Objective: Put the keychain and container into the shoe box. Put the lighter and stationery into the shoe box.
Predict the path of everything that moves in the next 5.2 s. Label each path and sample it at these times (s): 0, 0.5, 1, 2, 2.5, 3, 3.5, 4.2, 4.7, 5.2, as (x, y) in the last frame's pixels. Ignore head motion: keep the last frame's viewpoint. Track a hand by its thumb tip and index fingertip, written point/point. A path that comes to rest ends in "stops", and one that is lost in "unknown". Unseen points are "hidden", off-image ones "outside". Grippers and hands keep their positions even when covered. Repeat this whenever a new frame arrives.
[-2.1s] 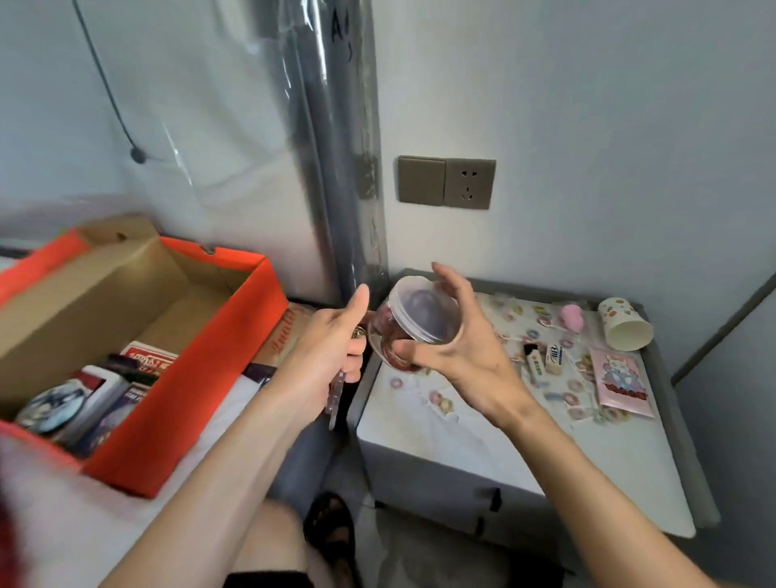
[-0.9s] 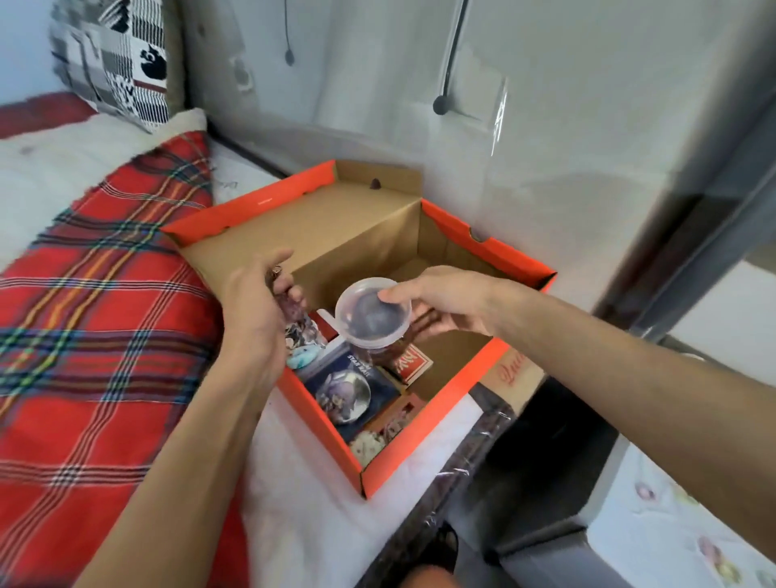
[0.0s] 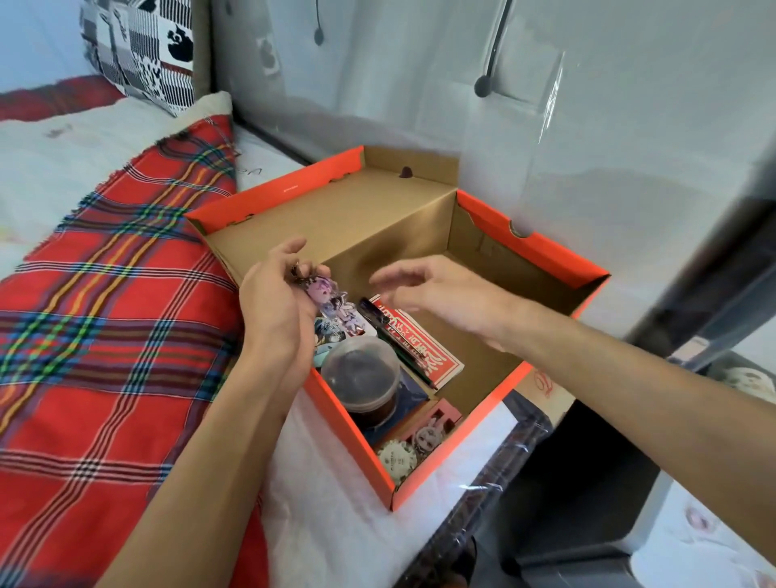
acrylic cartoon character keychain: (330, 306) (437, 327) (460, 383) stops
red lighter: (757, 493) (757, 493) (757, 493) (757, 493) (757, 493) (757, 493) outside outside outside outside
left hand: (296, 259)/(309, 241) (418, 305)/(431, 304) (439, 359)/(441, 355) (444, 332)/(456, 343) (736, 417)/(752, 436) outside outside outside outside outside
right hand: (374, 304)/(367, 288) (446, 342)/(445, 333) (471, 387)/(472, 373) (496, 318)/(496, 322) outside outside outside outside outside outside

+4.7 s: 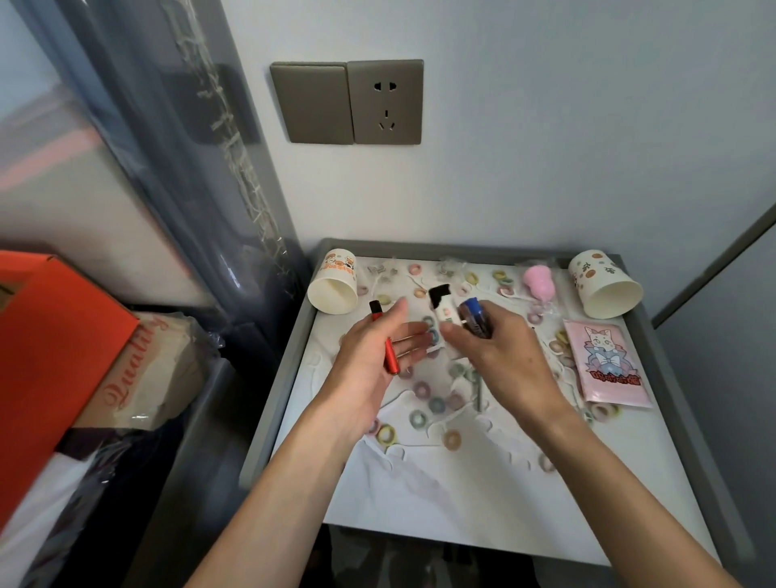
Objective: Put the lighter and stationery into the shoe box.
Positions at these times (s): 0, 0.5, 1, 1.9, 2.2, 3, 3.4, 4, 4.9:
red lighter: (387, 346) (353, 318) (318, 353) outside outside outside outside outside outside
white lighter with black top: (445, 307) (382, 335) (338, 344) outside outside outside outside stops
slim blue pencil lead case: (475, 316) (433, 308) (373, 321) outside outside outside outside outside outside
left hand: (413, 303)/(423, 314) (392, 316)/(390, 313) (337, 320)/(363, 322) outside outside outside outside outside outside
right hand: (438, 326)/(457, 339) (424, 318)/(412, 331) (384, 324)/(387, 325) outside outside outside outside outside outside

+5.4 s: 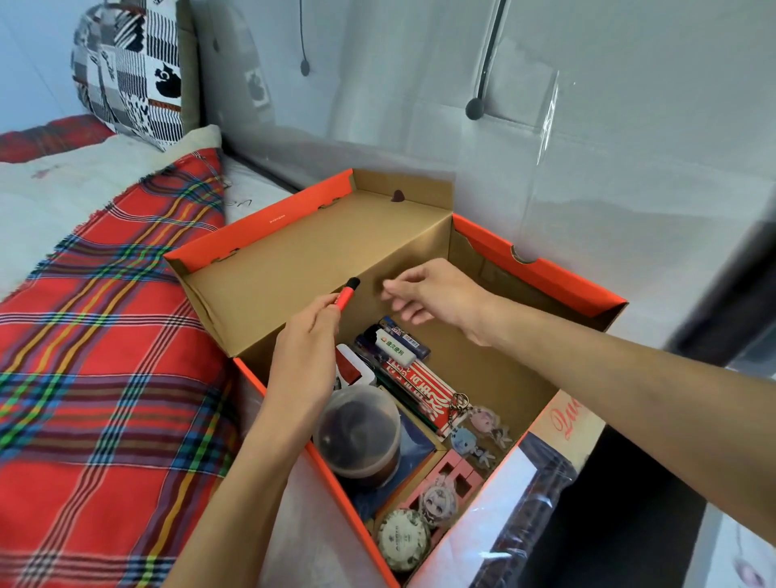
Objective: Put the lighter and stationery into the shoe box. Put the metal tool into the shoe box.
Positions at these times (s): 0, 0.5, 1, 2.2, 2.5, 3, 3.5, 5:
red lighter: (346, 295) (352, 309) (417, 327) stops
left hand: (333, 299)/(356, 302) (361, 315)/(355, 303) (350, 307)/(357, 313) (742, 438)/(755, 455) outside outside outside outside
right hand: (381, 288)/(381, 302) (350, 313)/(351, 318) (411, 327)/(416, 318) outside outside outside outside outside

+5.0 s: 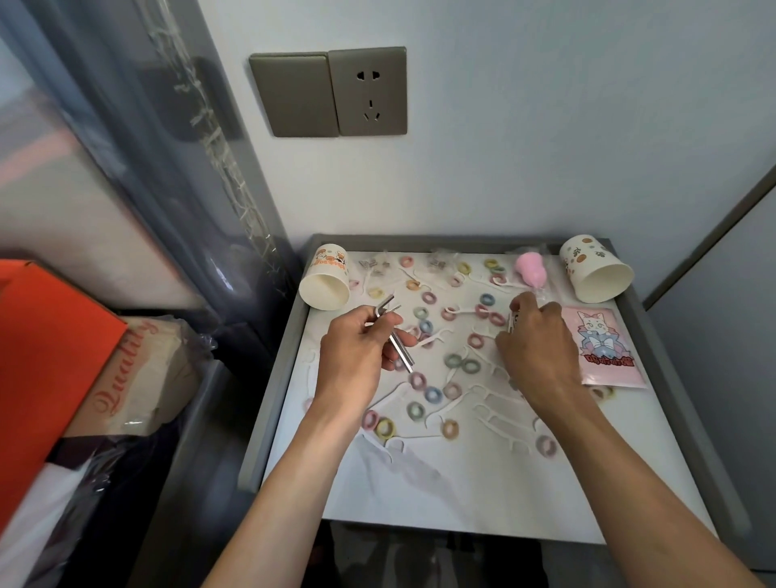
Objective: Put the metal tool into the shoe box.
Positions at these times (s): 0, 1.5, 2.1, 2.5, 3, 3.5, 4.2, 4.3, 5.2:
L-shaped metal hex key: (395, 341) (78, 428) outside outside outside outside outside outside outside
L-shaped metal hex key: (400, 346) (100, 432) outside outside outside outside outside outside hidden
white eraser in printed sleeve: (513, 320) (216, 411) outside outside outside hidden hidden hidden outside
left hand: (390, 321)/(400, 329) (83, 380)/(91, 407) outside outside outside outside outside outside outside
right hand: (514, 334)/(521, 308) (125, 435)/(128, 466) outside outside outside outside outside outside outside

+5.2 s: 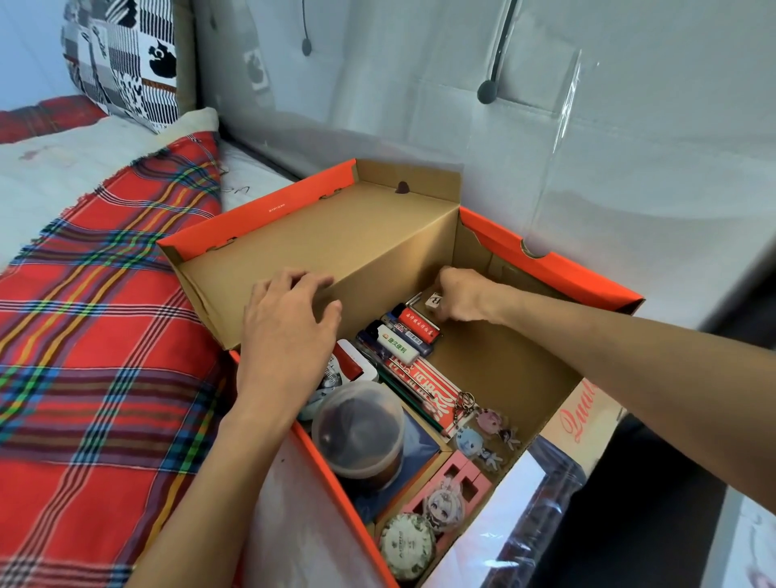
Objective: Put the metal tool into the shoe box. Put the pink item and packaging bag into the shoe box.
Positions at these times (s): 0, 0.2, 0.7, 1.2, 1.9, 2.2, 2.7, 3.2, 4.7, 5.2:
left hand: (333, 295)/(324, 270) (333, 295)/(324, 269) (331, 294)/(324, 269) (352, 292)/(349, 268) outside outside outside outside outside outside
right hand: (434, 306)/(443, 292) (444, 310)/(451, 300) (425, 307)/(435, 294) (451, 294)/(449, 290) outside outside outside outside outside outside

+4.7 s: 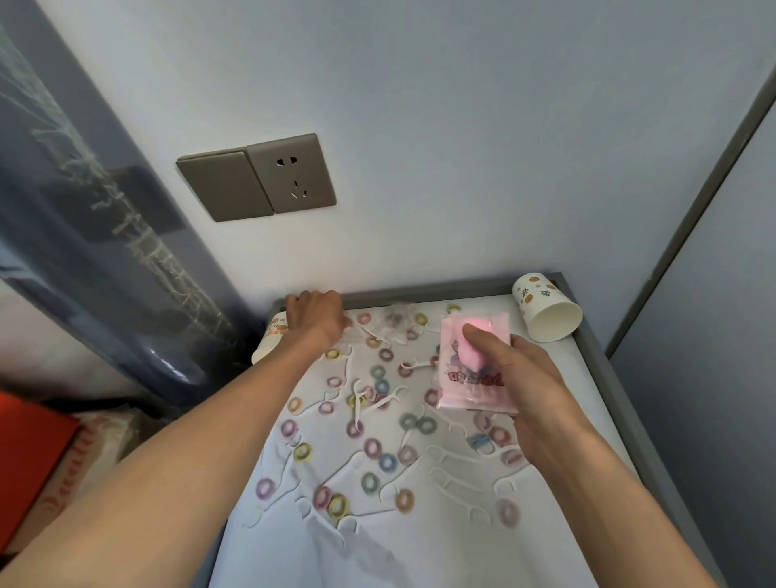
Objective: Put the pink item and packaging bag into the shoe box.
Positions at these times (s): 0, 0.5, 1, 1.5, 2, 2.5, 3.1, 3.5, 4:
pink cartoon-printed packet: (475, 364) (483, 362) (484, 356) (390, 395) outside outside outside outside outside
pink makeup sponge in clear wrapper: (475, 344) (483, 340) (483, 337) (409, 358) outside outside outside hidden hidden
small clear plastic bag: (344, 325) (340, 334) (334, 348) (325, 366) outside outside outside outside outside
small clear plastic bag: (398, 319) (395, 323) (399, 307) (329, 377) outside outside outside outside outside
left hand: (349, 315)/(334, 312) (387, 292)/(379, 303) (410, 298)/(384, 307) (325, 346)/(340, 342) outside outside outside outside outside
right hand: (467, 329)/(467, 336) (476, 323)/(473, 335) (476, 323)/(472, 334) (399, 349)/(387, 354) outside outside outside outside outside

